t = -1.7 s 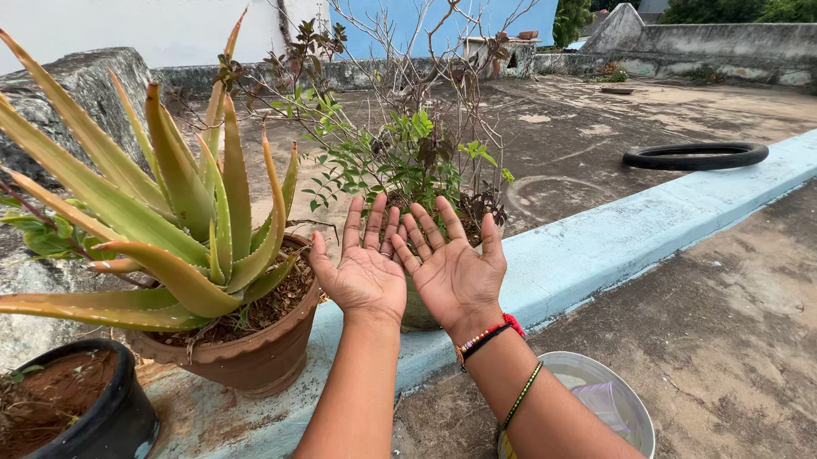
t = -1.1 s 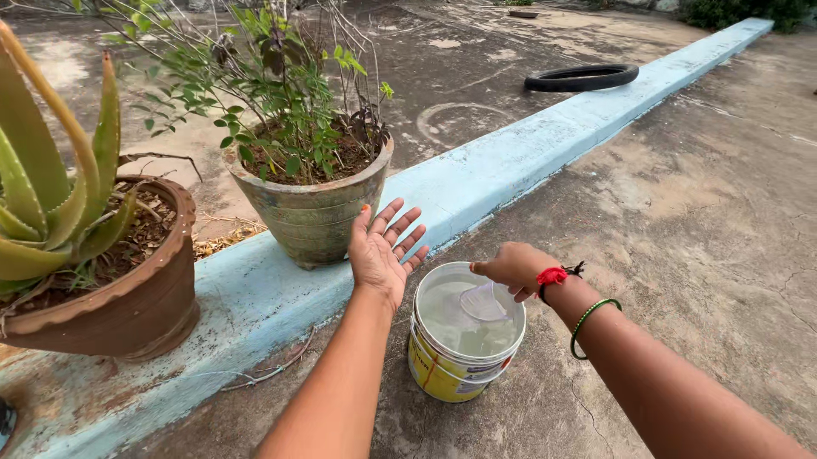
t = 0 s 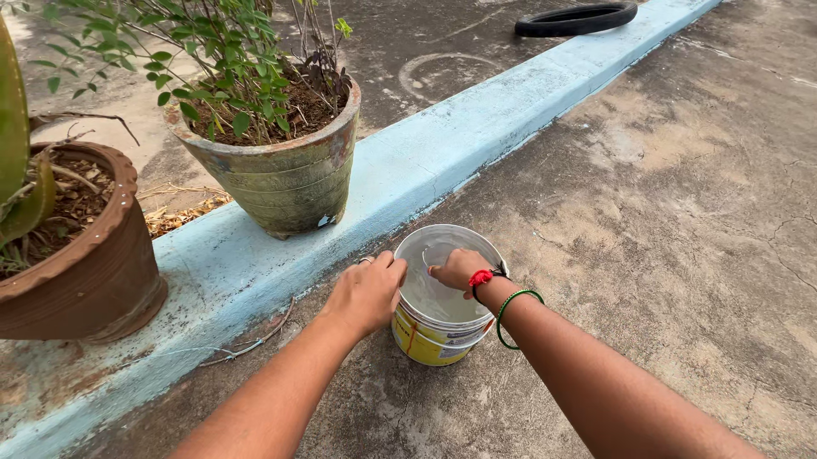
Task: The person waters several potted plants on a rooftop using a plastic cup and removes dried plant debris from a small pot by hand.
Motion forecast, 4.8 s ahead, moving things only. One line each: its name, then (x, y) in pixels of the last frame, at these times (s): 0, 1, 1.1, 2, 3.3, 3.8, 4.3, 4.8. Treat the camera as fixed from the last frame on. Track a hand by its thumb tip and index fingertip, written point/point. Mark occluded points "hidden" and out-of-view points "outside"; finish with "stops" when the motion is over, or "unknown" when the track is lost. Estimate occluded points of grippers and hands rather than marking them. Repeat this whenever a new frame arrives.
translucent purple plastic cup: (440, 265) (438, 277) (434, 276) (424, 194) hidden outside outside outside
left hand: (394, 292)/(395, 279) (280, 129)/(274, 126) (299, 132)/(295, 129) (430, 252)/(414, 188) outside outside outside outside
right hand: (428, 275)/(457, 283) (436, 300)/(452, 285) (435, 295)/(451, 284) (443, 208)/(461, 196) unknown

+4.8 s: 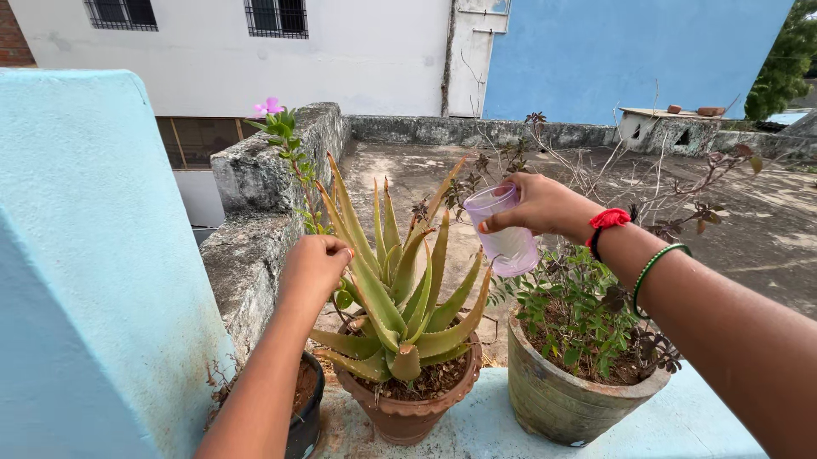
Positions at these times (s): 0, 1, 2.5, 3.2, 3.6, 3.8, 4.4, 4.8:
translucent purple plastic cup: (503, 232) (498, 251) (490, 233) (486, 241) (498, 251) (505, 249) (513, 242) (490, 219)
left hand: (347, 256)/(346, 255) (382, 254)/(376, 281) (392, 260)/(384, 276) (389, 265)/(385, 278) (382, 265)/(377, 285) (384, 263)/(376, 287) (374, 262)/(370, 284) (350, 260)/(341, 263)
right hand: (486, 231)/(503, 197) (475, 256)/(496, 214) (473, 244)/(487, 197) (474, 255)/(485, 208) (485, 259)/(495, 214) (493, 259)/(503, 214) (499, 250)/(515, 212) (477, 229)/(491, 189)

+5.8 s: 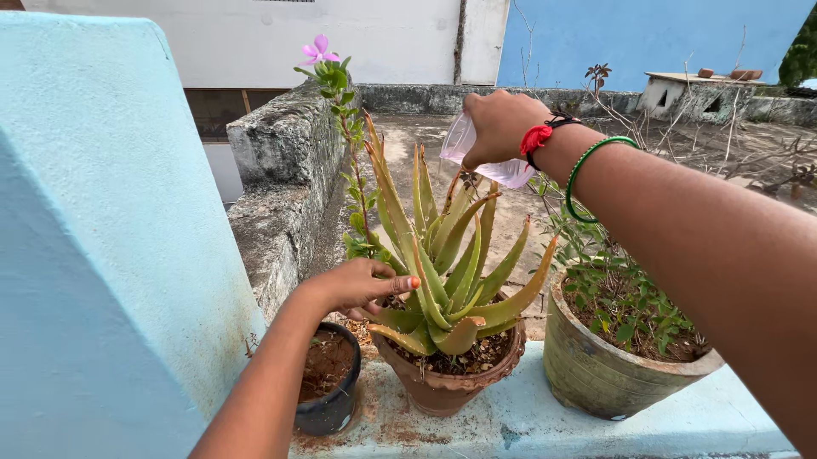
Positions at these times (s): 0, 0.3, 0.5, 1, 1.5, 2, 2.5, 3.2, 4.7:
translucent purple plastic cup: (485, 154) (488, 160) (502, 164) (552, 170) (585, 163) (567, 162) (566, 160) (590, 152) outside
left hand: (413, 284)/(387, 277) (355, 309)/(349, 309) (347, 325)/(349, 323) (381, 312)/(380, 311) (399, 326)/(395, 341) (394, 330)/(394, 338) (391, 330)/(389, 338) (376, 346)/(378, 354) (576, 367)/(541, 357)
right hand: (472, 170)/(478, 117) (478, 181)/(480, 123) (492, 184)/(497, 130) (543, 190)/(548, 138) (581, 184)/(589, 135) (567, 186)/(577, 139) (568, 186)/(571, 137) (569, 186)/(561, 131) outside

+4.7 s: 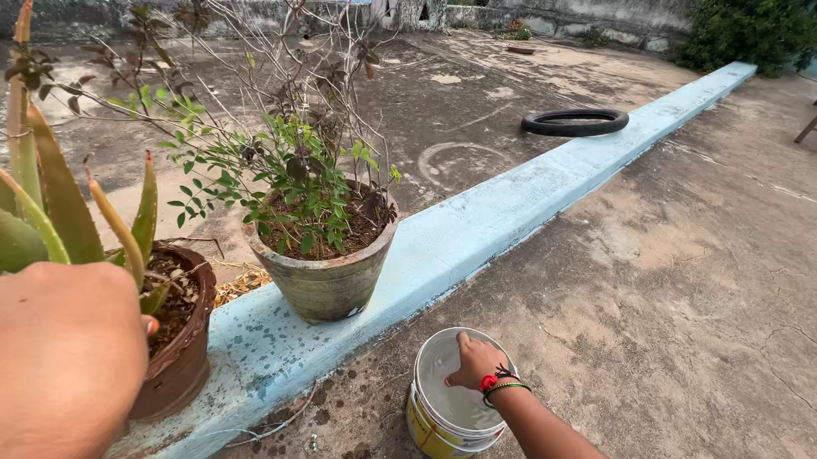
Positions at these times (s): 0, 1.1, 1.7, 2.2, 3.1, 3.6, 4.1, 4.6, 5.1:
translucent purple plastic cup: (470, 376) (468, 361) (408, 268) (234, 236) (225, 246) (141, 324) outside outside outside
left hand: (144, 338)/(99, 345) (320, 288)/(324, 270) (217, 344)/(220, 324) (142, 397)/(150, 376) (164, 388)/(152, 366) (180, 346)/(137, 316) outside outside outside
right hand: (447, 386)/(464, 336) (456, 368)/(471, 337) (389, 272)/(414, 219) (205, 245)/(224, 184) (191, 249)/(224, 195) (136, 320)/(170, 268) (182, 346)/(169, 348) (60, 410)/(53, 394) (165, 362)/(170, 364)

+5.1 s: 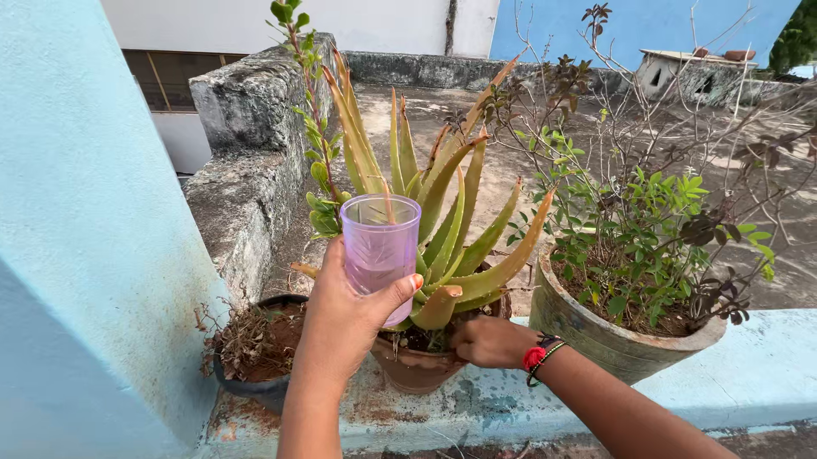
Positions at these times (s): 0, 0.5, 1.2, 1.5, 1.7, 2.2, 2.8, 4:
translucent purple plastic cup: (380, 259) (407, 266) (393, 262) (391, 262) (394, 259) (380, 262) (382, 264) (397, 259)
left hand: (417, 279)/(377, 235) (435, 294)/(394, 240) (428, 280)/(390, 239) (428, 282)/(387, 235) (425, 286)/(383, 234) (417, 286)/(379, 232) (417, 287)/(379, 229) (435, 283)/(388, 232)
right hand: (459, 350)/(453, 352) (485, 318)/(481, 308) (474, 321)/(474, 310) (478, 303)/(474, 297) (519, 300)/(516, 300) (533, 332)/(525, 309) (396, 346)/(398, 346) (393, 352)/(403, 352)

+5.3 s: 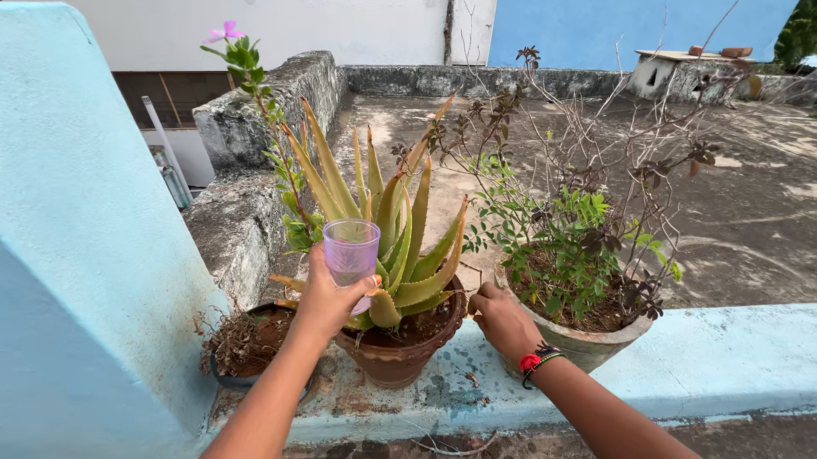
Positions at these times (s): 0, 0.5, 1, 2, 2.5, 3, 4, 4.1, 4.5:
translucent purple plastic cup: (351, 263) (346, 266) (342, 265) (343, 266) (337, 269) (335, 258) (348, 279) (348, 286) (345, 272)
left hand: (377, 279)/(338, 241) (372, 285)/(331, 245) (370, 288)/(330, 247) (369, 285)/(336, 247) (363, 288)/(331, 250) (363, 280)/(334, 244) (378, 294)/(342, 266) (377, 298)/(342, 274) (376, 288)/(335, 256)
right hand: (480, 316)/(474, 309) (419, 326)/(422, 302) (427, 315)/(423, 313) (488, 299)/(490, 298) (449, 305)/(448, 298) (416, 334)/(428, 314) (499, 322)/(493, 316) (503, 304)/(498, 298) (505, 275)/(503, 275)

